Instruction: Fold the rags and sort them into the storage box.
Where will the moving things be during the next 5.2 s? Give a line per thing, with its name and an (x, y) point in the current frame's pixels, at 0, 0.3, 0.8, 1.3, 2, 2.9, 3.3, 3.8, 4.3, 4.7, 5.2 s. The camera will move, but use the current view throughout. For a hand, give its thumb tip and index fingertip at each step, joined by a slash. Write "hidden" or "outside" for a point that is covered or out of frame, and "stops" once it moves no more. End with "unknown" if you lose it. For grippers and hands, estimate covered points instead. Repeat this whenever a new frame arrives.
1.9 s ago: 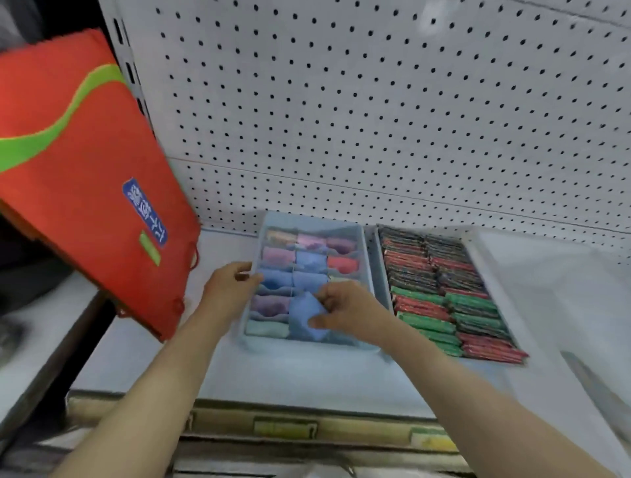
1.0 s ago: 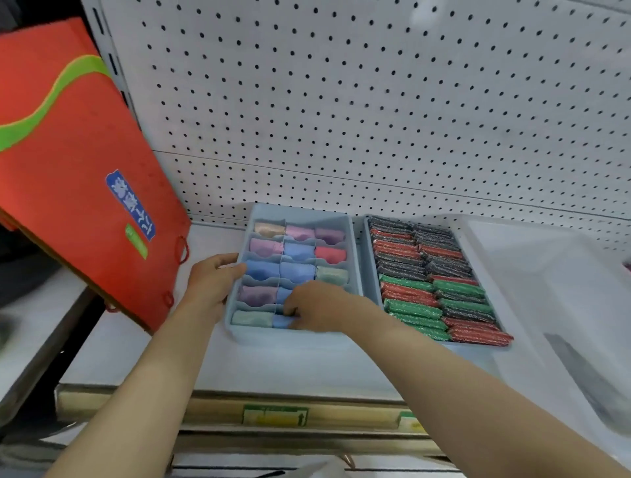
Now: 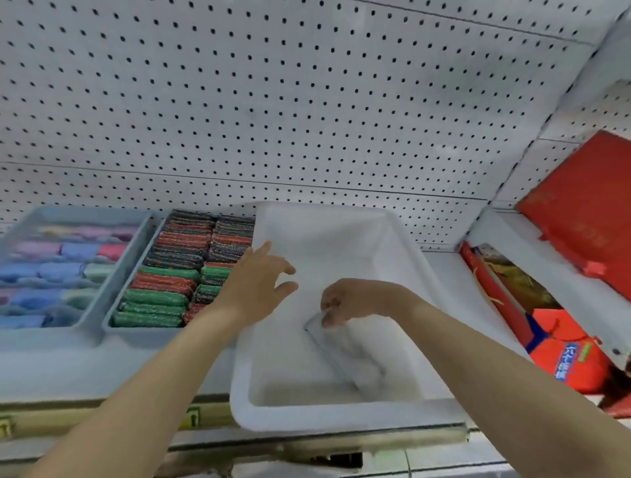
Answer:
gray rag: (344, 352) (332, 274) (343, 234) (349, 234) (341, 223) (358, 202) (359, 203) (363, 197) (349, 195) (356, 198) (365, 199)
left hand: (296, 280)/(295, 268) (288, 220)/(282, 227) (335, 230)/(325, 234) (327, 183)/(330, 186) (302, 169)/(295, 198) (349, 174)/(351, 151) (343, 168)/(344, 150) (357, 158)/(358, 156) (331, 144)/(332, 142) (352, 162)/(349, 158) (346, 153)/(351, 147)
right hand: (327, 325)/(328, 319) (328, 247)/(331, 238) (349, 201)/(355, 190) (369, 218)/(347, 172) (342, 208)/(330, 203) (357, 177)/(361, 154) (356, 174)/(360, 156) (364, 167)/(373, 156) (339, 218)/(331, 207) (377, 149)/(384, 147) (379, 150)/(364, 163)

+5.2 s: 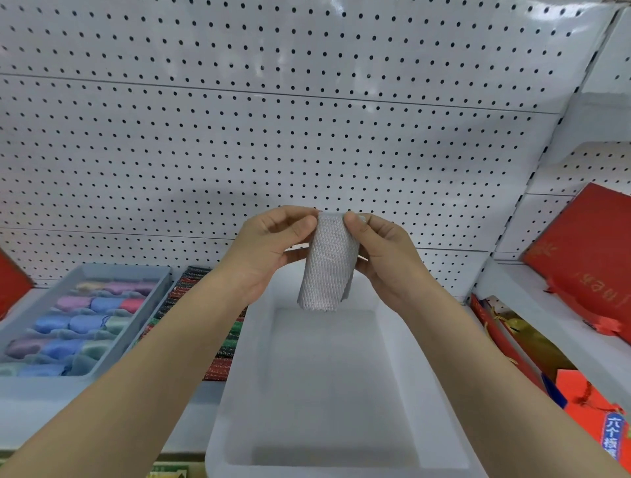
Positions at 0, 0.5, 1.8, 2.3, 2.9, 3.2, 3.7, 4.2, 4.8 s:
gray rag: (328, 261) (316, 262) (319, 247) (326, 261) (339, 253) (339, 262) (340, 270) (314, 267) (244, 229)
left hand: (313, 222)/(320, 216) (316, 212)/(327, 209) (285, 204)/(287, 212) (319, 225)/(318, 218) (329, 261)/(330, 270) (327, 245)/(322, 255) (310, 245)/(326, 242) (306, 250)/(296, 227) (226, 216)/(229, 213)
right hand: (347, 217)/(336, 228) (345, 213)/(322, 227) (314, 283)/(315, 267) (331, 225)/(325, 226) (343, 225)/(333, 235) (339, 240)/(334, 243) (345, 252)/(332, 242) (318, 255)/(314, 246) (246, 215)/(240, 218)

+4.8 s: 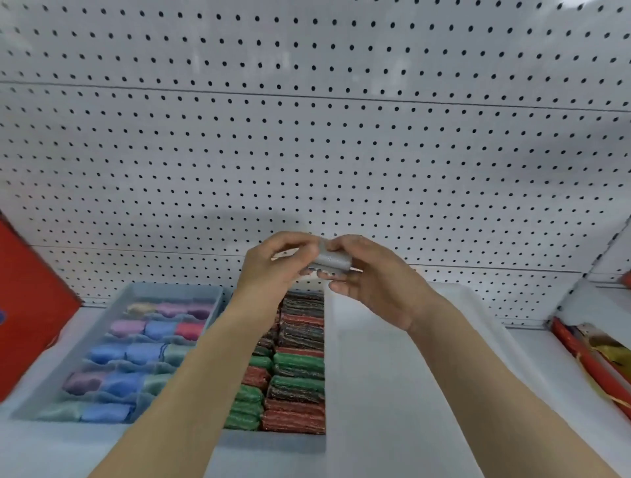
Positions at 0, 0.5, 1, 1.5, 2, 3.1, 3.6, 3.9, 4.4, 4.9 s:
gray rag: (331, 259) (150, 313) (143, 401) (137, 415) (140, 412) (146, 418) stops
left hand: (313, 245)/(318, 243) (137, 298)/(141, 276) (89, 344)/(96, 328) (90, 343)/(96, 327) (85, 342)/(92, 327) (156, 305)/(160, 304) (142, 306)/(155, 298) (149, 302)/(159, 299) (157, 302)/(166, 297) (126, 319)/(140, 319)
right hand: (338, 245)/(330, 248) (147, 322)/(149, 314) (148, 394)/(141, 383) (139, 412)/(138, 416) (144, 406)/(143, 410) (168, 307)/(170, 306) (168, 308)/(165, 307) (202, 291)/(199, 290) (195, 302)/(194, 298) (158, 328)/(157, 321)

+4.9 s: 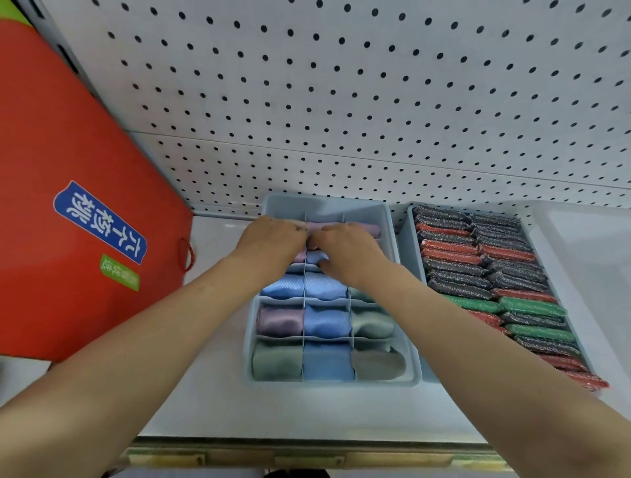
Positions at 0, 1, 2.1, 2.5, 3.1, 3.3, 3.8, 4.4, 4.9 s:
left hand: (283, 244)/(296, 242) (284, 277)/(289, 267) (291, 313)/(285, 301) (290, 313)/(296, 306) (290, 321)/(292, 317) (295, 327)/(296, 323) (298, 351)/(302, 343) (330, 358)/(339, 348) (330, 360)/(339, 345)
right hand: (323, 255)/(312, 243) (344, 254)/(335, 241) (347, 288)/(340, 275) (323, 315)/(308, 308) (368, 322)/(360, 314) (360, 321)/(349, 306) (358, 342)/(347, 337) (376, 351)/(385, 361) (345, 360)/(364, 359)

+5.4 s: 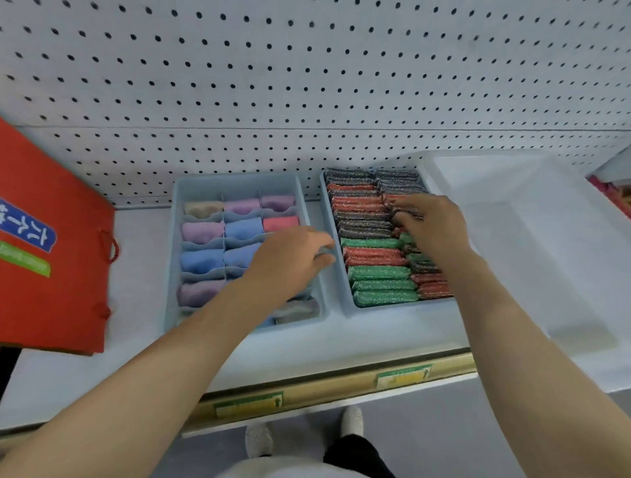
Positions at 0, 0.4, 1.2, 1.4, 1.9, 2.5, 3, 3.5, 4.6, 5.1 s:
left hand: (332, 252)/(333, 244) (378, 233)/(375, 216) (382, 200)/(369, 178) (374, 193)/(361, 173) (376, 190)/(364, 172) (400, 260)/(388, 229) (416, 288)/(401, 249) (441, 284)/(432, 279) (398, 263)/(378, 231) (399, 256)/(380, 226)
right hand: (397, 213)/(395, 202) (398, 225)/(394, 218) (394, 193)/(390, 170) (387, 197)/(385, 174) (384, 197)/(381, 176) (423, 243)/(416, 235) (433, 272)/(431, 257) (458, 286)/(451, 279) (406, 261)/(405, 226) (418, 238)/(406, 217)

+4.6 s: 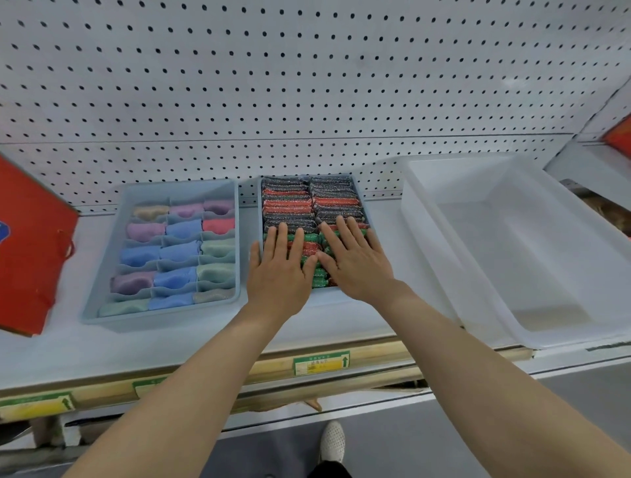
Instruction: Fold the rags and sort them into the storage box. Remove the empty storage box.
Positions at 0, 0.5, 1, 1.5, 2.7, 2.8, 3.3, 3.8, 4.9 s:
blue box of scouring pads: (314, 233) (314, 233) (321, 236) (301, 237) (291, 241) stops
white plastic tub: (513, 248) (513, 248) (513, 248) (513, 248) (513, 248) (513, 248) (471, 241) (477, 250) outside
left hand: (312, 254)/(298, 226) (311, 247)/(300, 222) (98, 271)/(86, 266) (103, 275)/(96, 271) (225, 188)/(205, 185) (297, 178)/(274, 166) (477, 232)/(449, 239) (494, 273)/(485, 293) outside
right hand: (321, 252)/(326, 222) (329, 230)/(326, 213) (375, 243)/(371, 240) (355, 244)/(349, 237) (417, 202)/(415, 195) (470, 188)/(466, 182) (604, 215)/outside outside/(624, 233) outside

